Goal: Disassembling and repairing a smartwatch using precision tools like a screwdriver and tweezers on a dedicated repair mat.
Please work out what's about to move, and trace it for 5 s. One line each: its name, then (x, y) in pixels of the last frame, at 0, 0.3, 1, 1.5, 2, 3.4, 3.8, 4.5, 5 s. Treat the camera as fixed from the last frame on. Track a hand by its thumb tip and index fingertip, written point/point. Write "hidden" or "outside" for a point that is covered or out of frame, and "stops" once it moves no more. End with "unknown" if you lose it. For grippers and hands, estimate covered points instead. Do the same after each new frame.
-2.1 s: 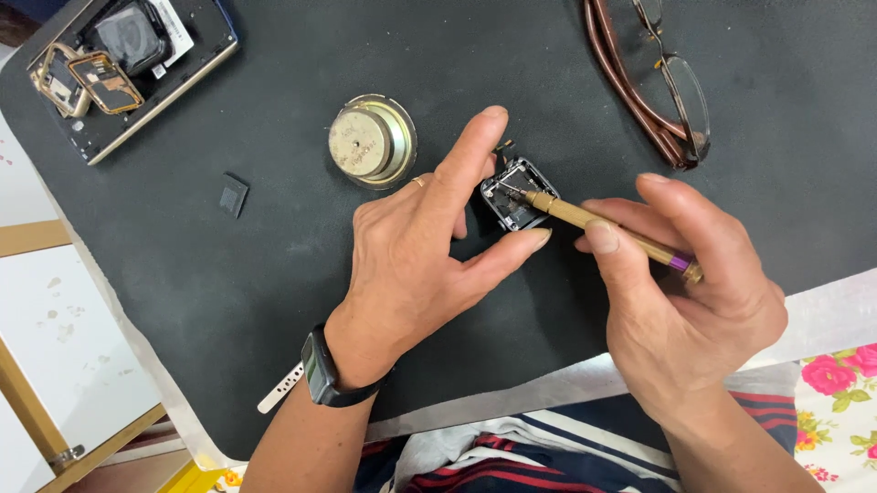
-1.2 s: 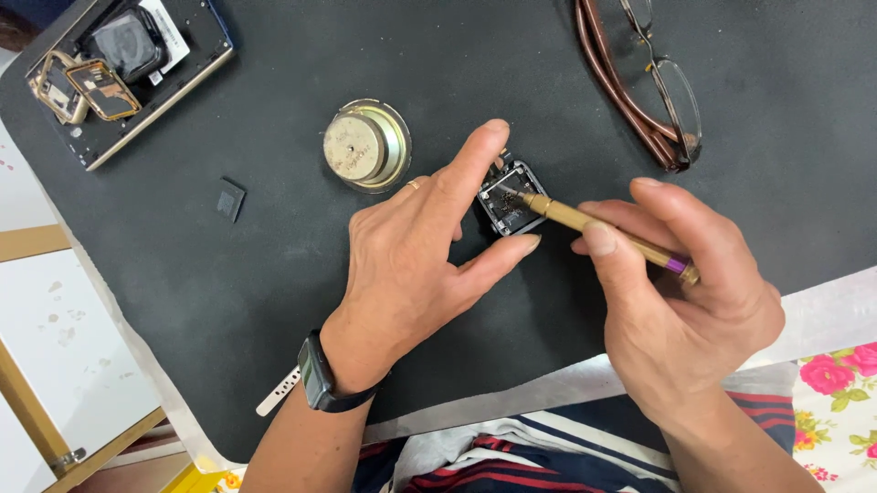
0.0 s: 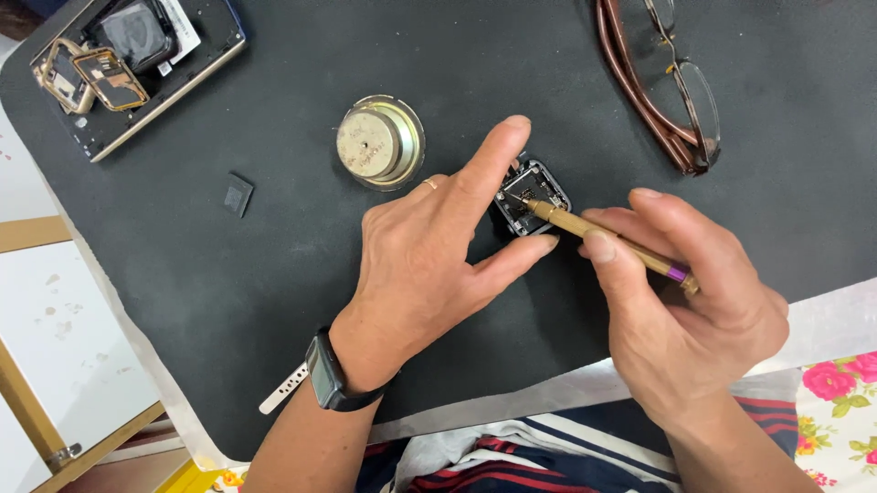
gold precision screwdriver: (600, 240) (599, 237) (613, 224) (637, 250) (607, 249) (737, 273) (747, 286) (712, 302) (718, 298)
open smartwatch case: (532, 199) (530, 201) (523, 217) (511, 219) (515, 226) (551, 307) stops
small round metal speaker: (380, 141) (380, 141) (380, 141) (380, 141) (380, 141) (380, 141) (380, 141) (290, 277) (184, 464)
left hand: (536, 230)/(509, 124) (528, 234)/(515, 129) (511, 249)/(504, 134) (492, 262)/(480, 123) (495, 268)/(490, 132) (493, 318)/(474, 247) (465, 320)/(400, 227) (332, 288)/(178, 272) (282, 440)/outside
right hand: (602, 237)/(649, 194) (599, 233)/(649, 186) (615, 223)/(661, 181) (657, 252)/(717, 214) (610, 249)/(664, 204) (784, 284)/outside (811, 293)/outside (773, 303)/(836, 218) (781, 298)/(846, 213)

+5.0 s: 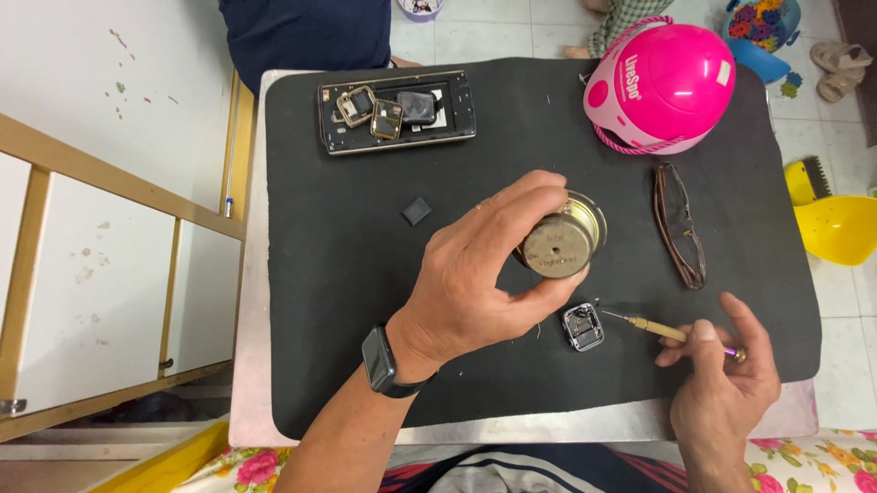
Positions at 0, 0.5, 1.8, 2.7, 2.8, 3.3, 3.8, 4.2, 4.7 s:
small round metal speaker: (562, 240) (568, 238) (536, 216) (507, 207) (507, 206) (507, 223) (522, 221) (519, 218) (517, 239)
left hand: (569, 259)/(560, 194) (568, 269)/(564, 200) (546, 230)/(546, 176) (477, 184)/(509, 166) (474, 182)/(508, 166) (470, 183)/(517, 187) (512, 206)/(529, 175) (492, 196)/(524, 175) (496, 200)/(542, 185)

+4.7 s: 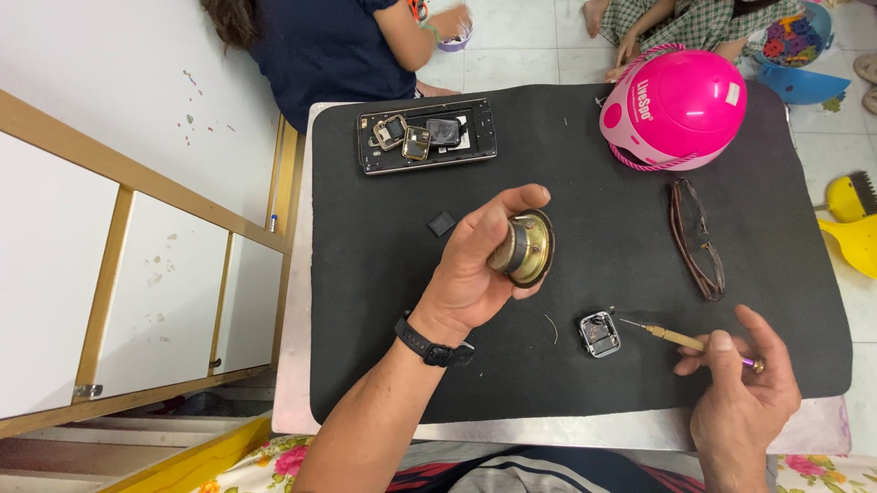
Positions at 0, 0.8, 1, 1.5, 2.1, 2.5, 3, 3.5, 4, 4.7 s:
gold precision screwdriver: (691, 342) (683, 345) (684, 346) (682, 346) (737, 342) (720, 330) (678, 343) (649, 320) stops
open smartwatch case: (599, 334) (599, 334) (599, 334) (599, 334) (599, 334) (599, 334) (578, 298) stops
small round metal speaker: (522, 248) (560, 251) (561, 249) (549, 242) (516, 230) (489, 227) stops
left hand: (499, 214)/(544, 197) (578, 275)/(581, 235) (576, 274)/(583, 236) (564, 275)/(565, 219) (542, 237)/(534, 207) (525, 248)/(519, 217) (571, 317)/(579, 266) stops
right hand: (719, 343)/(741, 309) (710, 342)/(730, 310) (711, 343)/(734, 309) (709, 345)/(732, 311) (760, 339)/(798, 311) (702, 327)/(713, 274) (686, 338)/(729, 302) (647, 316)/(689, 286) (640, 315)/(676, 283) (634, 312)/(665, 279)

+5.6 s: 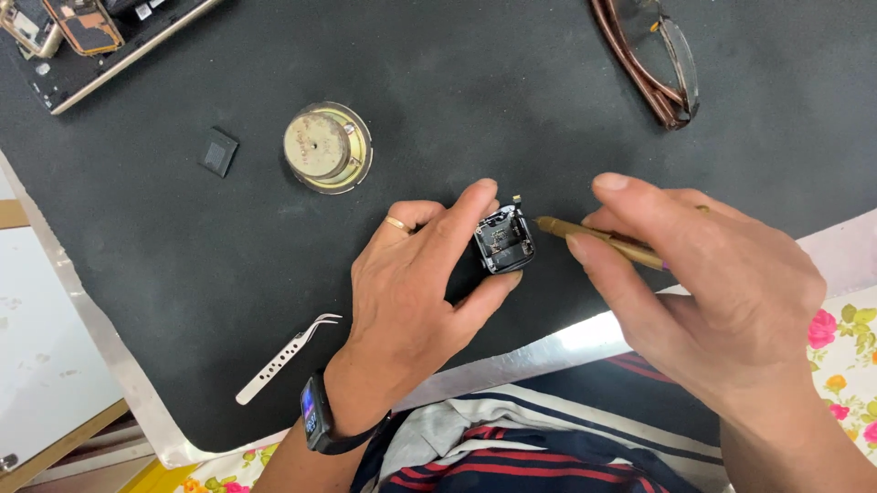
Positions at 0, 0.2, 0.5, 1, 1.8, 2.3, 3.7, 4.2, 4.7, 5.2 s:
gold precision screwdriver: (617, 246) (613, 244) (600, 225) (636, 225) (638, 227) (637, 232) hidden hidden hidden (571, 222)
open smartwatch case: (504, 240) (508, 241) (505, 241) (509, 247) (511, 248) (510, 249) (510, 254) (505, 261) stops
left hand: (503, 274)/(489, 186) (504, 277)/(490, 187) (504, 279)/(487, 187) (501, 282)/(490, 188) (503, 283)/(492, 192) (501, 283)/(491, 194) (501, 290)/(491, 198) stops
right hand: (584, 236)/(606, 180) (581, 238)/(574, 183) (578, 229)/(545, 154) (604, 216)/(654, 132) (604, 216)/(657, 134) (602, 216)/(651, 142) (562, 216)/(502, 159) (551, 210)/(498, 159) (527, 201)/(502, 167) (536, 204)/(526, 175)

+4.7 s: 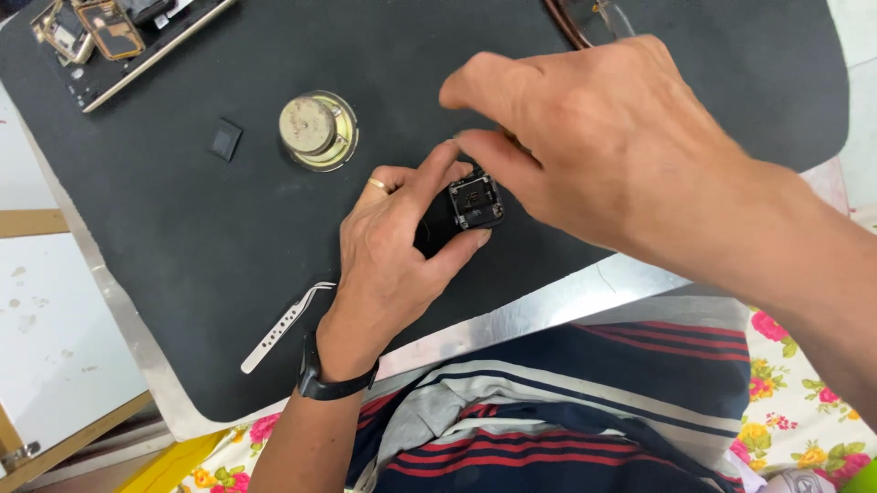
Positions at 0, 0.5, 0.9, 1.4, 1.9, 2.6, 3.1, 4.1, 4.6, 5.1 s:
gold precision screwdriver: hidden (527, 146) (526, 136) (514, 146) (516, 134) (512, 145) (516, 154) (649, 200) (603, 216) (611, 225)
open smartwatch case: (476, 201) (478, 202) (474, 205) (474, 205) (473, 204) (472, 207) (469, 203) (486, 198) (484, 210) (498, 211)
left hand: (475, 240)/(457, 144) (476, 239)/(459, 146) (474, 241)/(454, 150) (473, 242)/(455, 150) (472, 241)/(454, 150) (471, 243)/(454, 148) (468, 242)/(454, 146) (496, 228)/(472, 165) (490, 234)/(477, 165) (509, 227)/(496, 159)
right hand: (486, 130)/(457, 96) (495, 136)/(481, 103) (498, 138)/(470, 94) (492, 143)/(468, 108) (493, 148)/(460, 96) (493, 151)/(461, 116) (496, 158)/(465, 119) (652, 185)/(709, 129) (594, 199)/(644, 151) (604, 208)/(653, 164)

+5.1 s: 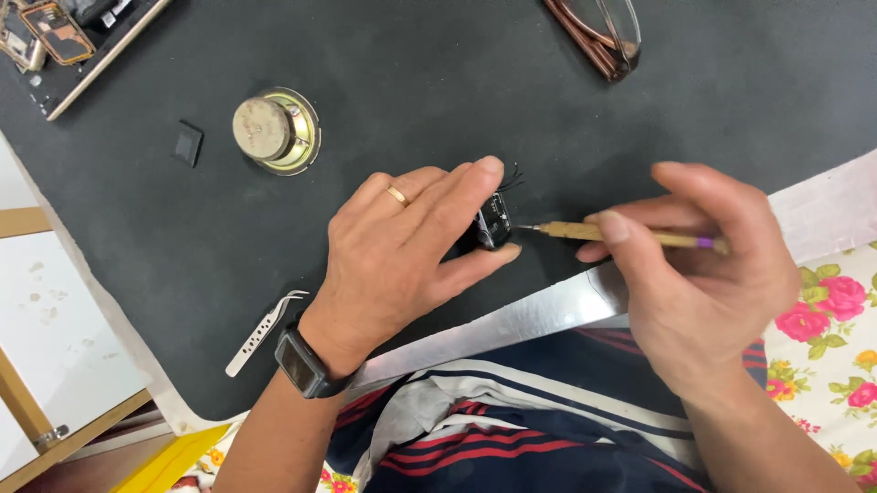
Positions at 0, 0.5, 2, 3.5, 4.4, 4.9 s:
gold precision screwdriver: (621, 236) (616, 234) hidden (579, 217) (645, 208) (675, 204)
left hand: (506, 236)/(490, 165) (506, 231)/(496, 158) (510, 236)/(495, 157) (503, 242)/(496, 160) (502, 239)/(493, 159) (481, 250)/(486, 187)
right hand: (614, 216)/(672, 169) (604, 220)/(669, 181) (543, 214)/(523, 204) (547, 220)/(520, 181) (540, 233)/(506, 190) (676, 192)/(748, 139)

